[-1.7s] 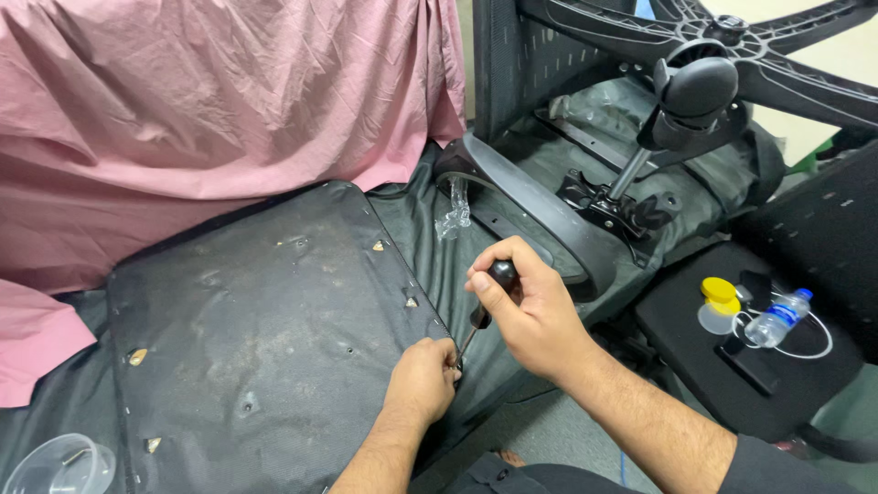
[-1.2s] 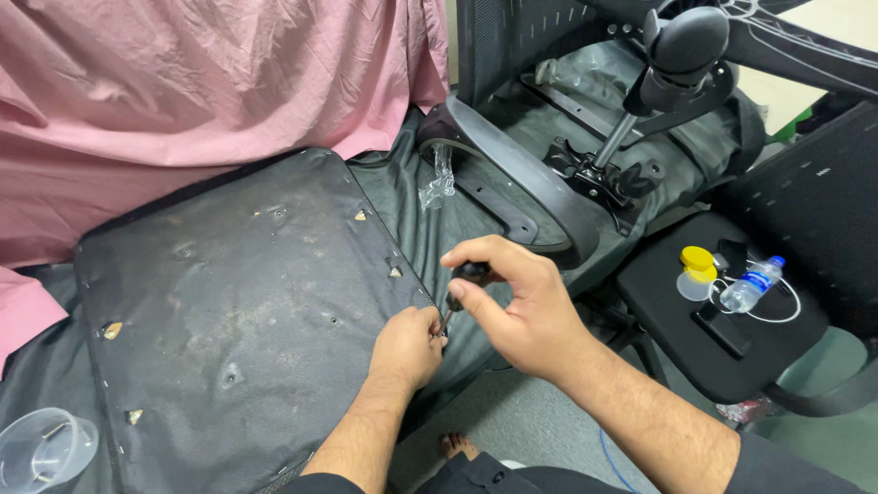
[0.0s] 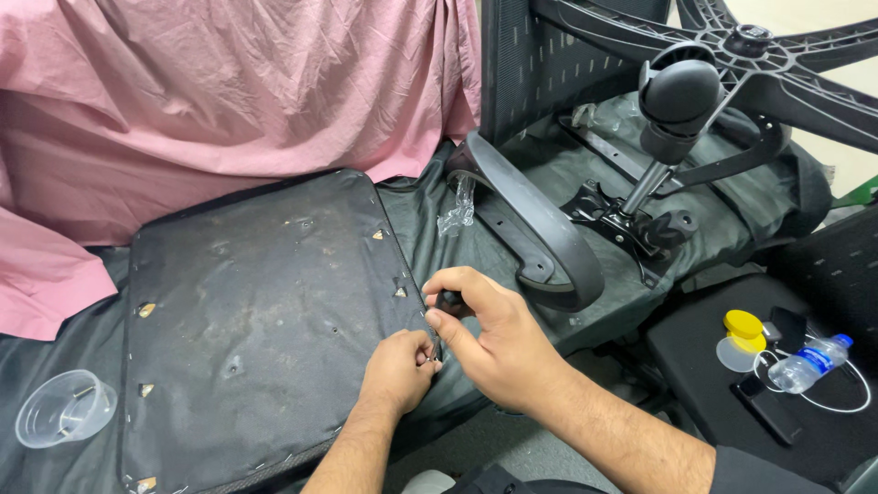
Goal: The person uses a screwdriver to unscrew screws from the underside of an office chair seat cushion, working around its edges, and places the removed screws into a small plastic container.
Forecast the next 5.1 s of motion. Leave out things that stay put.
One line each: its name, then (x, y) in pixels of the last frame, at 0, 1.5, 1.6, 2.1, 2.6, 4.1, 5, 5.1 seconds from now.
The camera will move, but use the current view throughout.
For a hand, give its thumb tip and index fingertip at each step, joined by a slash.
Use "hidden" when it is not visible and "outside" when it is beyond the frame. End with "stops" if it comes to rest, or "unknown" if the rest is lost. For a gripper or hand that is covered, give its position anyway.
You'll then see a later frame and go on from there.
black-handled screwdriver: (444, 310) (414, 314) (419, 309) (433, 303) (423, 297) (441, 300) (414, 322) (407, 321)
right hand: (433, 316)/(431, 290) (397, 313)/(402, 273) (402, 308)/(407, 267) (419, 313)/(416, 266) (401, 304)/(402, 269) (423, 306)/(418, 265) (399, 323)/(391, 290) (396, 326)/(391, 286)

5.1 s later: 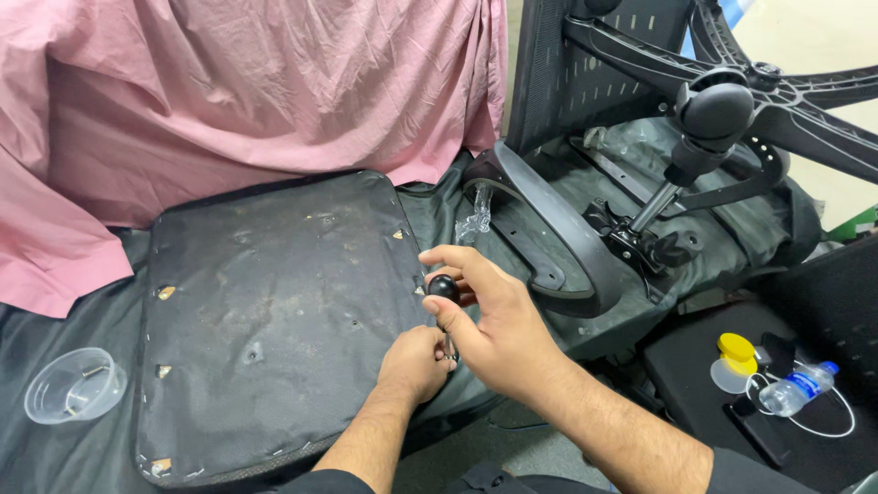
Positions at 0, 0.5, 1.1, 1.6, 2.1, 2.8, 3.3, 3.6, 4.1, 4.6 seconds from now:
black-handled screwdriver: (443, 296) (462, 292) (449, 287) (461, 299) (457, 293) (461, 296) (466, 305) (455, 301) (454, 304) (455, 311)
right hand: (433, 301)/(429, 264) (449, 290)/(444, 265) (436, 298)/(429, 268) (447, 288)/(437, 271) (443, 301)/(445, 267) (455, 293)/(451, 272) (456, 281)/(469, 262) (457, 283)/(452, 261) (453, 287)/(452, 273) (444, 298)/(453, 282)

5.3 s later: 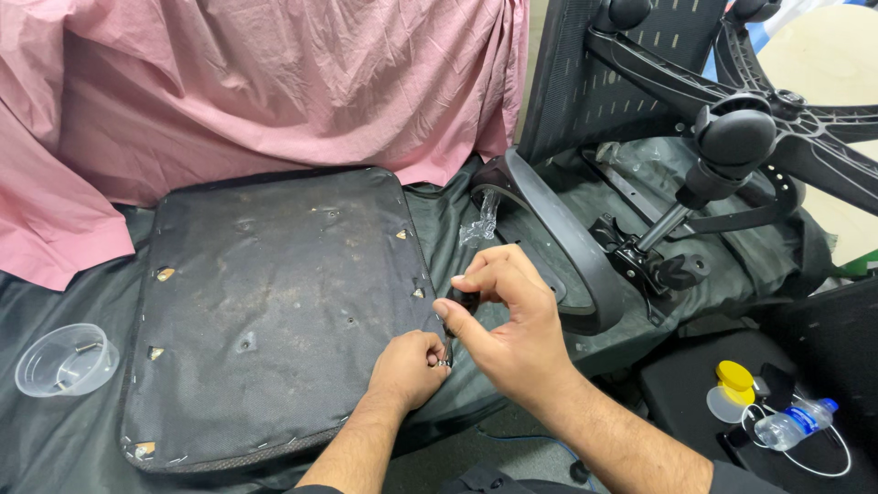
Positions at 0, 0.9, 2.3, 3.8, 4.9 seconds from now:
black-handled screwdriver: (458, 313) (464, 310) (461, 309) (472, 317) (482, 324)
left hand: (445, 372)/(438, 365) (445, 372)/(435, 364) (444, 376)/(437, 364) (433, 406)/(404, 322) (430, 396)/(361, 320)
right hand: (444, 305)/(460, 285) (459, 298)/(466, 281) (458, 314)/(466, 286) (475, 299)/(485, 276) (511, 307)/(486, 300)

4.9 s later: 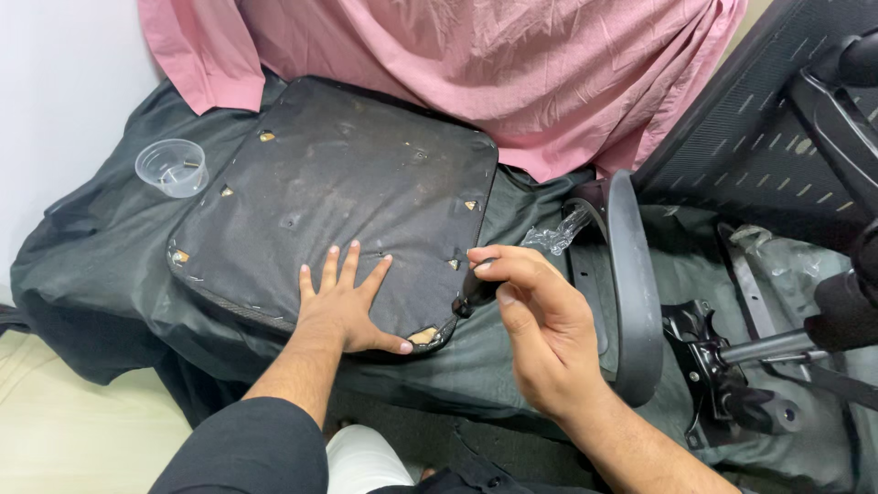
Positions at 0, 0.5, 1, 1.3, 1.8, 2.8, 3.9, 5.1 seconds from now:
black-handled screwdriver: (468, 298) (472, 286) (466, 280) (473, 284) (451, 291) (458, 286) (467, 285) (455, 284)
left hand: (409, 356)/(387, 258) (402, 361)/(381, 261) (389, 359)/(381, 260) (383, 367)/(383, 258) (365, 372)/(381, 260) (369, 371)/(384, 259) stops
right hand: (505, 297)/(483, 276) (494, 272)/(500, 252) (508, 269)/(496, 253) (514, 266)/(517, 246) (506, 285)/(483, 272) (482, 265)/(485, 248) (492, 269)/(512, 241) (468, 271)/(479, 245)

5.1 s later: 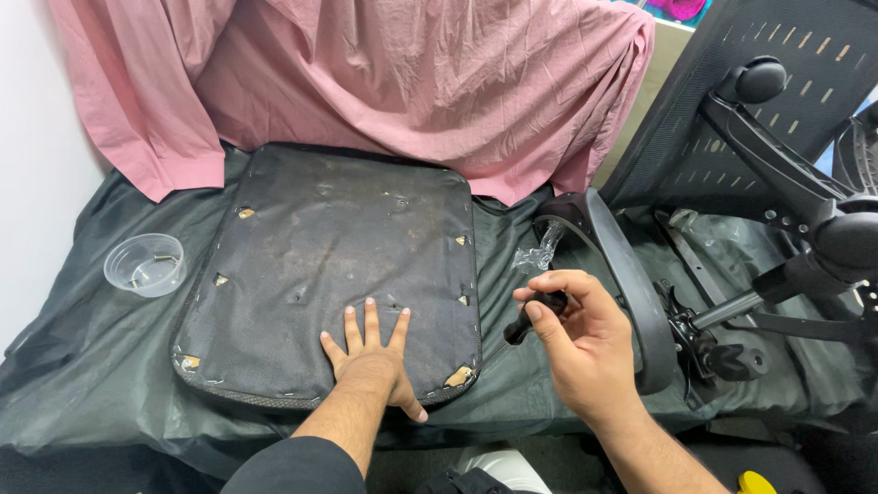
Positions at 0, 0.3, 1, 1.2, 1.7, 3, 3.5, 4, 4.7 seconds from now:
right hand: (531, 311)/(538, 288) (528, 318)/(542, 299) (536, 316)/(547, 311) (533, 318)/(547, 295) (564, 318)/(552, 297) (536, 324)/(536, 308) (551, 318)/(532, 302) (544, 326)/(544, 304) (546, 318)/(530, 292)

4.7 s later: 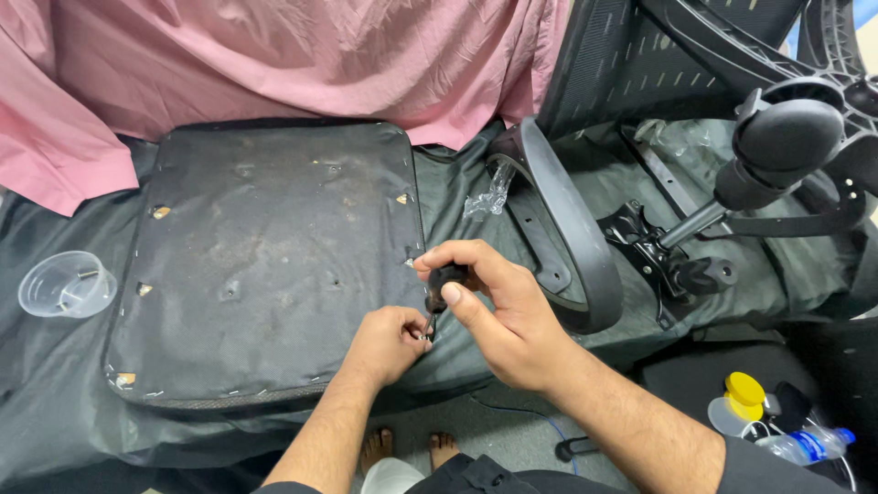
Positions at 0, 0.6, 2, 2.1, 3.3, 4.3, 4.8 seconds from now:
black-handled screwdriver: (438, 298) (396, 291) (420, 285) stops
left hand: (429, 346)/(426, 333) (421, 342)/(408, 336) (428, 346)/(413, 341) (428, 348)/(417, 338) (428, 348)/(411, 342) (431, 347)/(408, 343) (428, 349)/(415, 340)
right hand: (448, 292)/(429, 265) (374, 302)/(372, 288) (414, 281)/(404, 259) (417, 282)/(408, 258) (421, 287)/(417, 261) (427, 283)/(414, 255) (432, 276)/(417, 245)

